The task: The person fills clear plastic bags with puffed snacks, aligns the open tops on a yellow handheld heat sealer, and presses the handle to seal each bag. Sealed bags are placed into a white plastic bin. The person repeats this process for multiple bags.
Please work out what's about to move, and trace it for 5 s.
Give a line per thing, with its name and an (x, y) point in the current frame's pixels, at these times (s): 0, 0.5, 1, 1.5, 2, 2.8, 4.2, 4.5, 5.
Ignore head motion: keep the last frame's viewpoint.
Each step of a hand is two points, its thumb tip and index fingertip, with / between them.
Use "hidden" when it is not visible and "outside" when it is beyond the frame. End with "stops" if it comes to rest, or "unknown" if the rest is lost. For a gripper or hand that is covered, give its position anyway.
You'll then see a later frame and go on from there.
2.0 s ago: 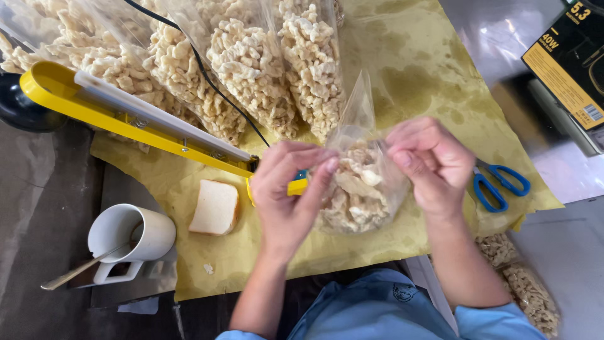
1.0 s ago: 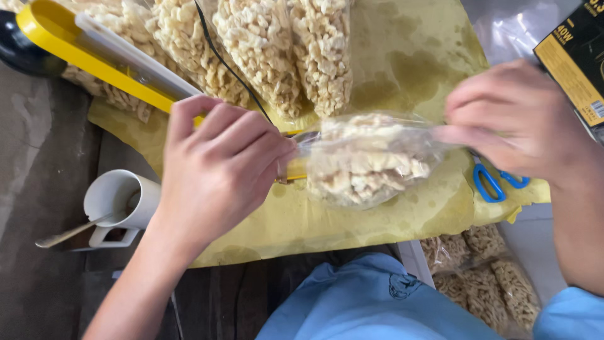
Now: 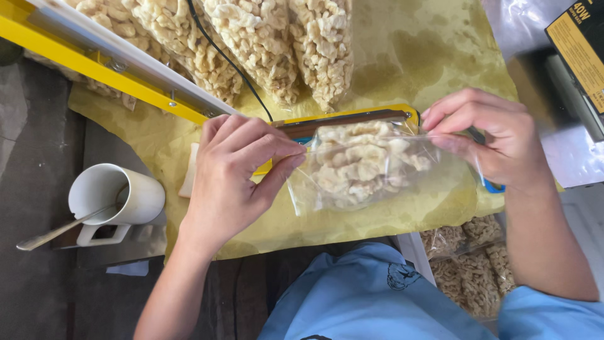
clear plastic bag of puffed snacks: (366, 164) (364, 158) (351, 159) (344, 179) (354, 210) (355, 207) (356, 204) (358, 209) (363, 213)
yellow heat sealer with lever handle: (127, 76) (127, 76) (127, 76) (127, 76) (127, 76) (127, 76) (316, 120) (314, 118) (320, 120)
left hand: (302, 156)/(294, 149) (309, 164)/(306, 120) (292, 139)/(295, 127) (272, 181)/(277, 142) (324, 236)/(337, 204) (324, 218)/(334, 200) (320, 221)/(338, 196) (320, 216)/(335, 198) (318, 212)/(344, 196)
right hand: (436, 140)/(442, 134) (451, 134)/(460, 88) (429, 118)/(424, 85) (388, 173)/(387, 165) (335, 125)/(338, 120) (299, 111)/(299, 104) (391, 91)/(371, 95) (394, 89)/(381, 95) (399, 91)/(388, 96)

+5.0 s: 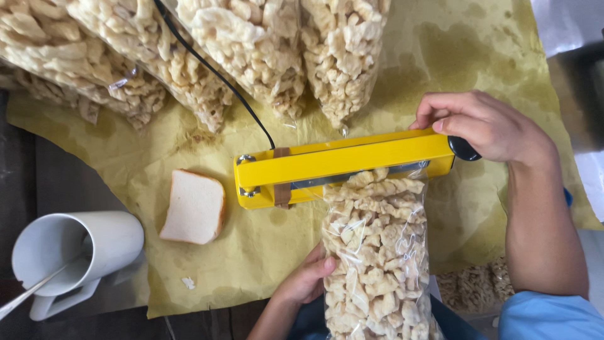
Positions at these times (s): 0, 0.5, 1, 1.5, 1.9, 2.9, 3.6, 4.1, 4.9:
clear plastic bag of puffed snacks: (377, 260) (382, 265) (382, 267) (379, 266) (378, 271) (382, 312) (379, 293) (379, 294) (393, 290)
yellow heat sealer with lever handle: (344, 161) (351, 165) (353, 164) (350, 164) (349, 167) (140, 164) (85, 149) stops
left hand: (330, 262)/(353, 229) (332, 262)/(356, 233) (333, 261)/(356, 234) (332, 260)/(355, 233) (331, 263)/(355, 235) (343, 258)/(367, 245) (341, 260)/(364, 240) (338, 259)/(363, 244) (387, 307)/(349, 227)
right hand: (439, 129)/(422, 130) (443, 135)/(425, 137) (446, 134)/(427, 137) (444, 135)/(427, 138) (441, 136)/(433, 140) (241, 158)/(197, 71) (301, 189)/(291, 155) (413, 170)/(391, 140) (446, 168)/(442, 154)

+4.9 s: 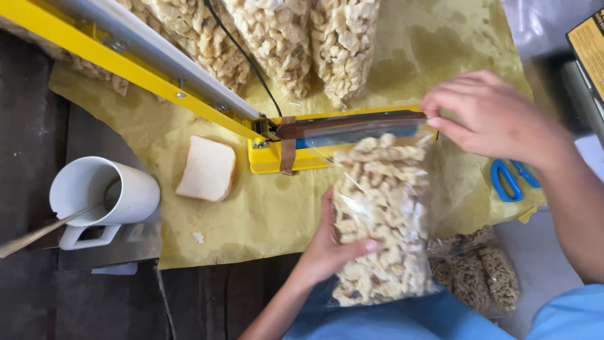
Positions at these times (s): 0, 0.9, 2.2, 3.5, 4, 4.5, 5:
clear plastic bag of puffed snacks: (381, 219) outside (512, 293) hidden hidden hidden hidden
clear plastic bag of puffed snacks: hidden hidden hidden hidden (498, 211) (447, 209) (403, 200)
left hand: (377, 244)/(344, 183) (507, 320)/(525, 293) (447, 292)/(455, 269) (426, 180)/(404, 114) (443, 273)/(427, 140) (405, 178)/(403, 158) (317, 156)/(305, 156)
right hand: (431, 122)/(427, 111) outside (539, 331)/(539, 338) unknown

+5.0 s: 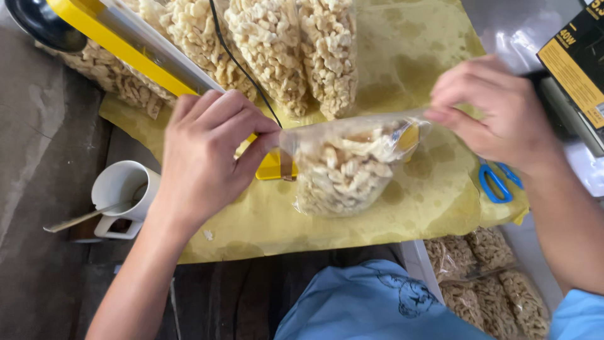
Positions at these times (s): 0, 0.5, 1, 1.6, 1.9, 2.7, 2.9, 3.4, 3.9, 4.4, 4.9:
clear plastic bag of puffed snacks: (347, 168) (347, 160) (350, 171) (352, 167) (347, 161) (341, 168) (347, 179) (360, 229) (361, 217) (360, 223) (361, 223)
left hand: (280, 132)/(271, 129) (275, 147)/(265, 143) (298, 160)/(290, 141) (303, 149)/(307, 138) (290, 139)/(276, 97) (301, 153)/(296, 146) (296, 195)/(296, 168) (328, 236)/(347, 217) (326, 215)/(355, 213) stops
right hand: (424, 111)/(429, 111) (432, 120)/(442, 116) (415, 145)/(420, 125) (425, 131)/(417, 127) (443, 105)/(466, 54) (377, 148)/(374, 128) (381, 158)/(378, 146) (345, 144)/(350, 140) (344, 136)/(349, 128) (344, 143)/(340, 132) (303, 138)/(300, 136)

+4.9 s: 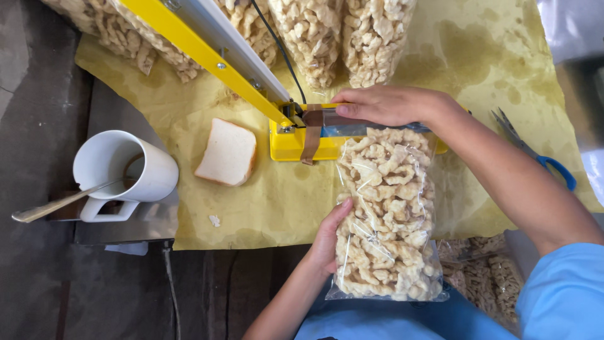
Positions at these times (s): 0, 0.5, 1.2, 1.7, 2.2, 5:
clear plastic bag of puffed snacks: (388, 212) (388, 213) (393, 213) (390, 218) (395, 215) (379, 195)
yellow heat sealer with lever handle: (203, 49) (317, 45) (377, 107) (376, 106) (382, 109) (373, 113)
left hand: (348, 200)/(380, 198) (349, 200)/(380, 200) (350, 202)/(382, 204) (343, 205)/(375, 206) (351, 194)/(370, 182) unknown
right hand: (337, 108)/(330, 101) (375, 7)/(330, 32) (440, 92)/(416, 87) (436, 92)/(416, 91) (442, 95)/(437, 95) (440, 109)/(435, 103)

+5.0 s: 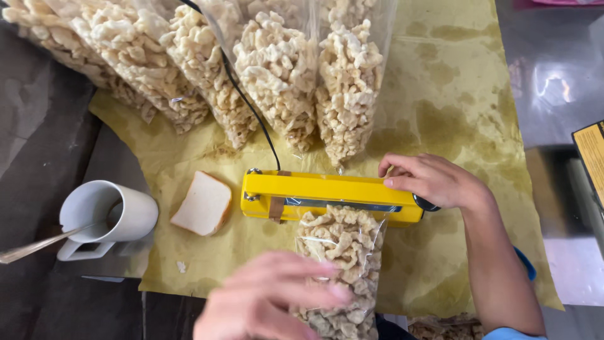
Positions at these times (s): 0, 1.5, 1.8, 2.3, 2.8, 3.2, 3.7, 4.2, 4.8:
clear plastic bag of puffed snacks: (342, 264) (354, 282) (349, 280) (355, 276) (350, 279) (348, 279) (358, 287) (360, 288) (390, 296)
yellow heat sealer with lever handle: (332, 189) (239, 151) (161, 166) stops
right hand: (385, 186)/(384, 179) (256, 132)/(259, 115) (316, 191)/(300, 147) (378, 193)/(365, 165) (300, 202)/(297, 184) (310, 188)/(311, 177) (322, 196)/(324, 185) (348, 195)/(349, 195) (439, 230)/(455, 228)

